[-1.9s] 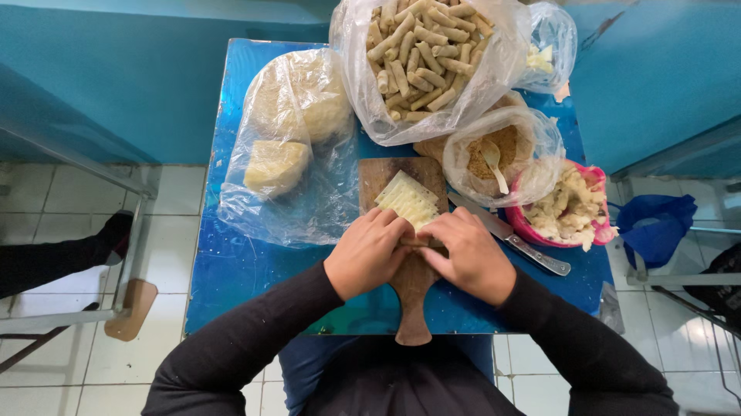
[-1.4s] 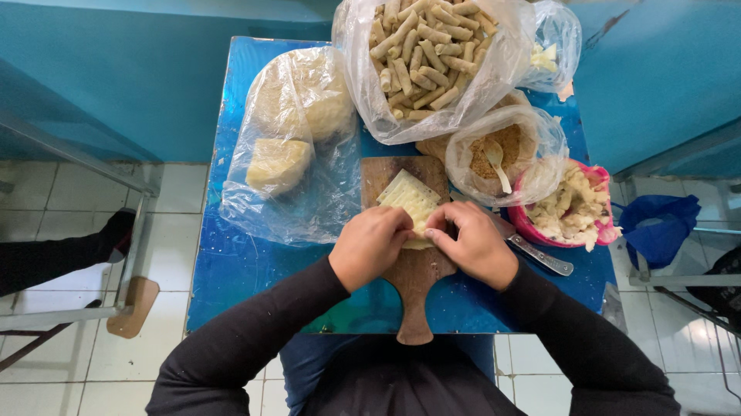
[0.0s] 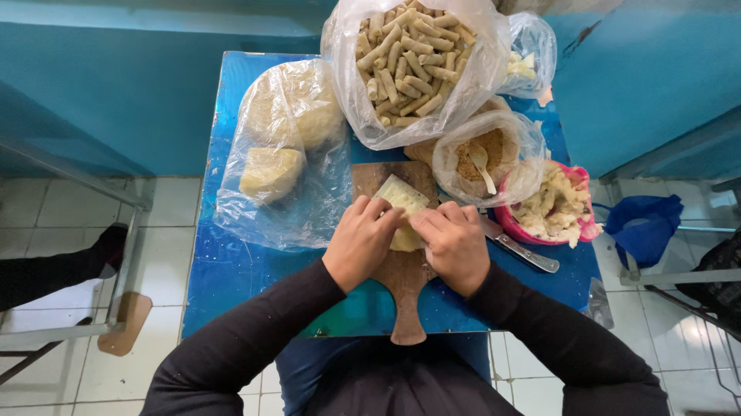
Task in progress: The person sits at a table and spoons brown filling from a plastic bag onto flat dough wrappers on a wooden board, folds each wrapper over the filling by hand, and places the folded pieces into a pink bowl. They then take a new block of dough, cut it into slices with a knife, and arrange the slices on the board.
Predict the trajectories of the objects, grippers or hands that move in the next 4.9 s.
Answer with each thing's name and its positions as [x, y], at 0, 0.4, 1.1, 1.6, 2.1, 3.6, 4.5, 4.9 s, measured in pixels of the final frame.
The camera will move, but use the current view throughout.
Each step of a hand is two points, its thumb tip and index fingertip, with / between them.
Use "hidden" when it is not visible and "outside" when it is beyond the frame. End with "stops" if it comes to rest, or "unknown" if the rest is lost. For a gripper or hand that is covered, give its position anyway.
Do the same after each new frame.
white plastic spoon: [483, 166] [483, 166] [483, 166] [507, 147] [512, 160] [506, 165] stops
thin pale yellow dough wrapper: [405, 216] [437, 171] hidden hidden hidden hidden hidden hidden
left hand: [392, 229]/[402, 214] [391, 226]/[394, 200] [393, 231]/[380, 223] [389, 232]/[377, 227] [390, 234]/[378, 227] [396, 240]/[392, 237] [399, 246]/[405, 239] [404, 255]/[403, 240]
right hand: [426, 235]/[411, 220] [451, 183]/[451, 176] [483, 200]/[485, 174] [508, 138]/[508, 132] [549, 159]/[540, 158] [521, 181]/[534, 155] [428, 244]/[422, 229] [421, 235]/[420, 231]

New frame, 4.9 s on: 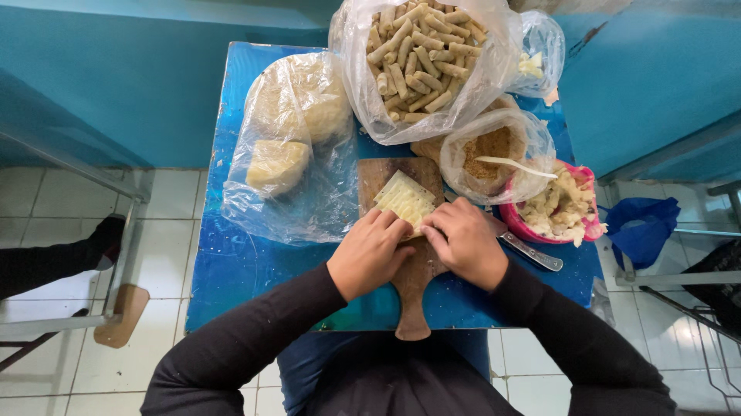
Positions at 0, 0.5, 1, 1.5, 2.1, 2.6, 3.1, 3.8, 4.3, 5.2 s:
thin pale yellow dough wrapper: [416, 230] [413, 230] [412, 227] [411, 228] [409, 228] [405, 224] [409, 225] [408, 220] [408, 217] [449, 209]
left hand: [408, 251]/[408, 236] [402, 232]/[404, 230] [401, 246]/[404, 227] [399, 229]/[401, 226] [400, 228]/[397, 224] [400, 227]/[395, 217] [400, 231]/[401, 225] [398, 224]/[400, 219] [397, 224]/[397, 217] [395, 218]/[396, 185]
right hand: [425, 231]/[424, 227] [424, 237]/[424, 230] [423, 225]/[424, 224] [414, 239]/[419, 225] [412, 225]/[421, 225] [414, 225]/[411, 221] [417, 233]/[414, 224] [418, 223]/[415, 219] [416, 222]/[417, 216] [437, 214]/[432, 203]

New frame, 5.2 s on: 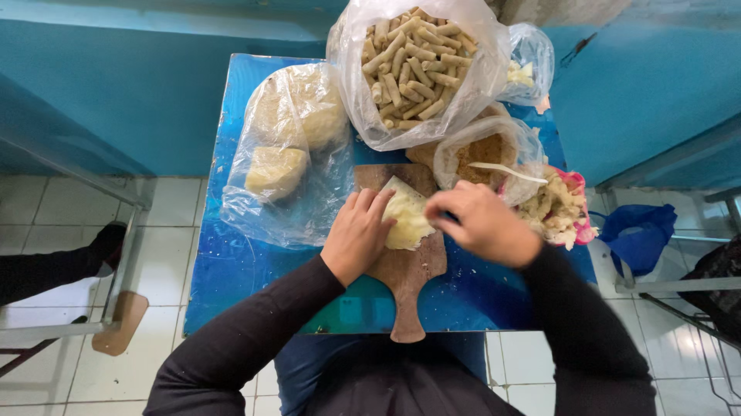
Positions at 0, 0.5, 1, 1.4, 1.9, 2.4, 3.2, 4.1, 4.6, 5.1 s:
white plastic spoon: [507, 171] [507, 171] [502, 159] [498, 158] [492, 168] [427, 220] [504, 148] [498, 174] stops
left hand: [392, 223]/[392, 190] [394, 226]/[395, 204] [388, 252]/[383, 232] [388, 251]/[381, 237] [384, 240]/[377, 231] [387, 230]/[378, 227] [387, 232]/[382, 218] [397, 219]/[402, 205] [401, 232]/[411, 211] [396, 223]/[386, 214]
right hand: [432, 218]/[426, 208] [497, 143]/[502, 135] [515, 154]/[516, 149] [512, 142]/[510, 141] [527, 157]/[520, 162] [454, 226]/[449, 218] [523, 158]/[516, 142] [420, 223]/[425, 219] [419, 225]/[419, 209] [414, 227]/[413, 221]

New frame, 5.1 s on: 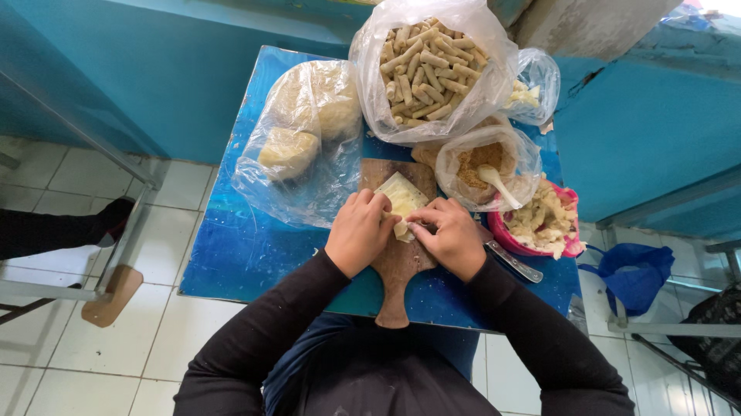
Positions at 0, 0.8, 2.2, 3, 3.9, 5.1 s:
left hand: [394, 219]/[386, 210] [393, 229]/[404, 223] [393, 232]/[399, 226] [398, 212]/[395, 214] stops

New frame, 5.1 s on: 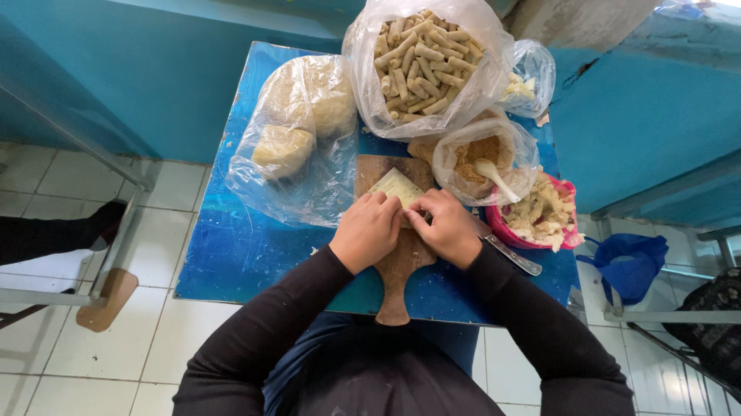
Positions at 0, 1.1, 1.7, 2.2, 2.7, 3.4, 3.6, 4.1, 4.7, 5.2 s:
thin pale yellow dough wrapper: [404, 211] [402, 212] [400, 205] [401, 204] [401, 205] [398, 205] [399, 205] [399, 202] [396, 199] [397, 196]
left hand: [400, 213]/[393, 213] [397, 216]/[394, 212] [384, 215]/[393, 211] [385, 215]/[390, 213] [391, 215]/[390, 209] [388, 207]/[392, 202] [388, 212]/[389, 207] [387, 209]/[389, 204] [388, 201]/[388, 198] [387, 198]/[389, 192]
right hand: [407, 215]/[411, 213] [407, 215]/[406, 214] [412, 216]/[404, 211] [410, 215]/[406, 210] [408, 211]/[407, 209] [407, 218]/[407, 208] [408, 214]/[405, 207] [410, 206]/[407, 203] [405, 213]/[404, 198] [409, 200]/[404, 195]

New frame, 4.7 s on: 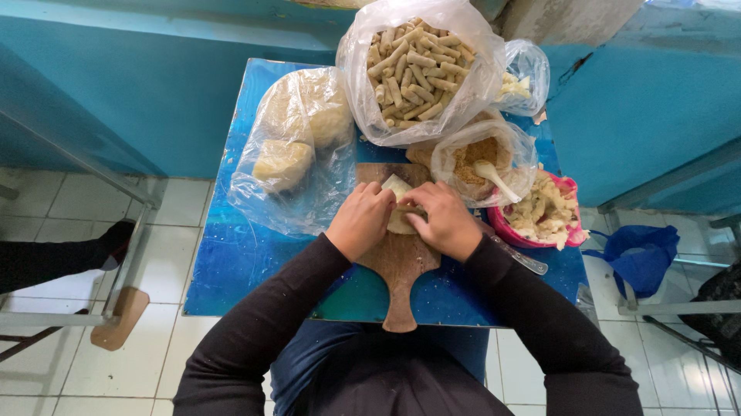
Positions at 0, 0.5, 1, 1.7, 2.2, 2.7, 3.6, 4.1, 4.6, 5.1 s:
white plastic spoon: [493, 177] [493, 177] [493, 177] [493, 177] hidden hidden [494, 160] [492, 153] [486, 168] [422, 214]
thin pale yellow dough wrapper: [398, 205] [398, 202] [400, 197] [405, 189] [433, 172] hidden hidden hidden hidden hidden
left hand: [390, 207]/[390, 204] [389, 204]/[390, 198] [390, 200]/[391, 199] [395, 203]/[400, 183] [393, 208]/[392, 174] [368, 203]/[368, 202] [394, 216]/[390, 210] [399, 213]/[392, 207] [392, 210]/[391, 202] [386, 210]/[389, 200]
right hand: [408, 218]/[405, 204] [411, 205]/[405, 201] [410, 203]/[405, 195] [418, 191]/[411, 173] [443, 183]/[442, 174] [452, 113]/[453, 86] [496, 164]/[496, 155] [502, 135]/[496, 135] [521, 155]/[509, 157] [445, 219]/[437, 209]

